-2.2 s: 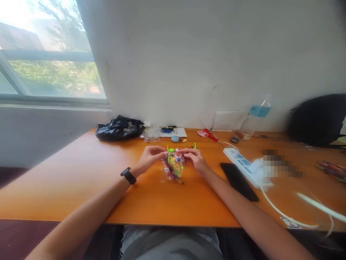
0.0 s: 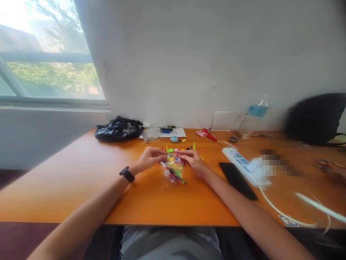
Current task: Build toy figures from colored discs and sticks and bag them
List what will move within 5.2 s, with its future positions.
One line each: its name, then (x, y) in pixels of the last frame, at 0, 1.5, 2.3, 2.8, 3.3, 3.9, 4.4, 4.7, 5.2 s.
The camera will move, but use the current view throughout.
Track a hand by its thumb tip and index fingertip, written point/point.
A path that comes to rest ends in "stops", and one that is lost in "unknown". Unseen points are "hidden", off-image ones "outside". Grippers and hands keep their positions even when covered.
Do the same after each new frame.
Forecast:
clear plastic bag: (173, 170) (171, 173) (175, 146) (185, 124) (182, 130) stops
bunch of colored discs and sticks: (174, 172) (172, 175) (174, 154) stops
left hand: (168, 157)/(169, 156) (171, 158)/(170, 161) (160, 145)/(159, 151) (154, 146)/(153, 146) (155, 148)/(156, 145) (155, 150)/(156, 150) (156, 156)/(157, 155) (156, 156)/(155, 157) (165, 162)/(166, 163)
right hand: (178, 156)/(175, 153) (175, 160)/(176, 162) (188, 141)/(185, 142) (194, 124)/(192, 123) (185, 137)/(186, 139) (166, 168)/(164, 166) (167, 165)/(166, 165) (168, 163)/(168, 165) (173, 158)/(172, 160)

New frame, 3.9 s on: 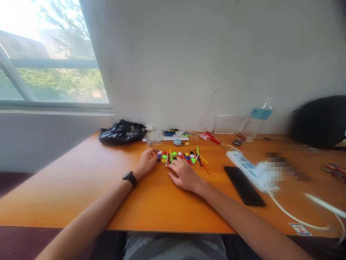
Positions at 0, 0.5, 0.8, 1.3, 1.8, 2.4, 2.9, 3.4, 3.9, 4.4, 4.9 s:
black stick: hidden hidden hidden hidden hidden hidden hidden (177, 152) (174, 165) (173, 174) (170, 176)
left hand: (159, 154)/(160, 153) (160, 159)/(161, 159) (160, 159)/(159, 161) (169, 165)/(170, 167) (168, 165)/(168, 167) (168, 164)/(167, 167) (168, 162)/(169, 164) (173, 165)/(174, 165) (164, 155)/(164, 153) (170, 173)/(169, 176) (169, 177)/(172, 179)
right hand: (170, 172)/(168, 170) (172, 169)/(170, 169) (173, 166)/(172, 168) (178, 161)/(177, 164) (175, 163)/(173, 167) (175, 164)/(173, 167) (175, 164)/(173, 167) (175, 154)/(175, 158) (171, 169)/(170, 169) (170, 176)/(172, 174) (173, 178)/(175, 177)

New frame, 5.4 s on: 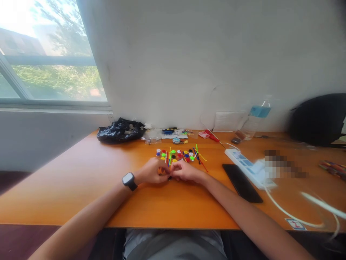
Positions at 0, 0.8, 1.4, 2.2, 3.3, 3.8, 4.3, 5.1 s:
left hand: (166, 176)/(168, 177) (168, 177)/(169, 178) (168, 177)/(164, 178) (167, 178)/(164, 180) (167, 172)/(166, 173) (165, 172)/(164, 173) (166, 167)/(166, 168) (162, 152)/(160, 159)
right hand: (170, 175)/(172, 175) (172, 176)/(176, 176) (172, 176)/(175, 177) (171, 176)/(174, 178) (171, 167)/(174, 170) (171, 170)/(170, 172) (176, 157)/(178, 163) (174, 158)/(178, 165)

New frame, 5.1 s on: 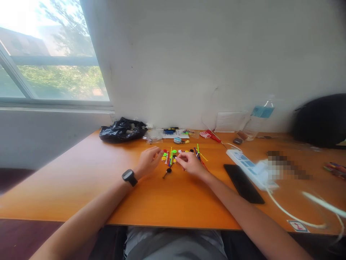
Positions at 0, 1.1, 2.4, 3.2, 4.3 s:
yellow disc: (163, 158) hidden hidden (168, 156) (171, 162)
yellow stick: (171, 152) (171, 152) (169, 150) (177, 155) (174, 163)
left hand: (163, 151)/(161, 158) (163, 152)/(163, 152) (164, 152)/(164, 150) (171, 159)/(170, 154) (174, 165)/(174, 161)
right hand: (175, 157)/(179, 164) (178, 156)/(177, 158) (171, 143)/(170, 145) (184, 155)/(184, 156) (177, 165)/(175, 166)

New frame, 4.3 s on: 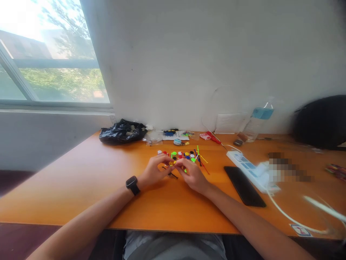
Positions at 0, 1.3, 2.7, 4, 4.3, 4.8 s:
yellow disc: (171, 164) (172, 165) (176, 163) (170, 159) (163, 151) (158, 146)
yellow stick: (174, 165) (175, 166) (178, 160) (173, 160) (165, 152) (159, 146)
left hand: (174, 167)/(174, 164) (172, 168)/(175, 168) (174, 165)/(174, 161) (170, 160)/(172, 157) (163, 151)/(163, 149) (156, 146)/(156, 145)
right hand: (177, 167)/(175, 169) (176, 167)/(176, 170) (184, 161)/(178, 152) (191, 157)/(192, 177) (190, 157)/(191, 177) (187, 160)/(190, 178)

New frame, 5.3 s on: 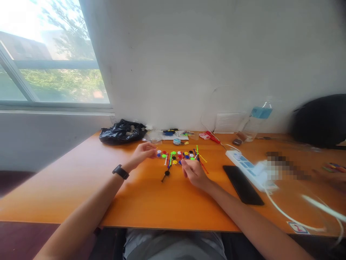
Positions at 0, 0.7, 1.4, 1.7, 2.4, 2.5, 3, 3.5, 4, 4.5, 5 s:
black disc: (167, 173) (167, 173) (166, 173) (162, 174) (145, 162) (145, 164) hidden hidden hidden hidden hidden
black stick: (166, 174) (166, 174) (166, 173) (162, 174) (147, 161) (148, 163) hidden hidden hidden hidden hidden
yellow disc: (155, 156) (154, 170) (161, 171) stops
yellow stick: (154, 157) (152, 172) (155, 176) stops
blue disc: (159, 155) (159, 155) (159, 155) (159, 155) (159, 155) (159, 155) (159, 155) (158, 156) (158, 159) (160, 165) (166, 174)
blue stick: hidden hidden hidden hidden (169, 162) (169, 162) (169, 162) (169, 162) (169, 162) (168, 166) (172, 174)
left hand: (158, 150)/(155, 150) (159, 166)/(159, 163) (165, 169)/(166, 167) (164, 177)/(163, 172) (145, 166)/(145, 164) (144, 168)/(145, 165) (151, 164)/(151, 161) (160, 161)/(162, 157) (160, 161)/(159, 162) (160, 166)/(162, 167) (163, 177)/(170, 176)
right hand: (182, 161)/(187, 177) (178, 165)/(188, 178) (173, 177)/(170, 177) (171, 182)/(166, 179) (170, 182)/(168, 179) (171, 181)/(169, 180) (171, 179)/(169, 174) (169, 180)/(166, 171) (169, 180)/(168, 173) (171, 179)/(172, 180) (174, 174)/(172, 175)

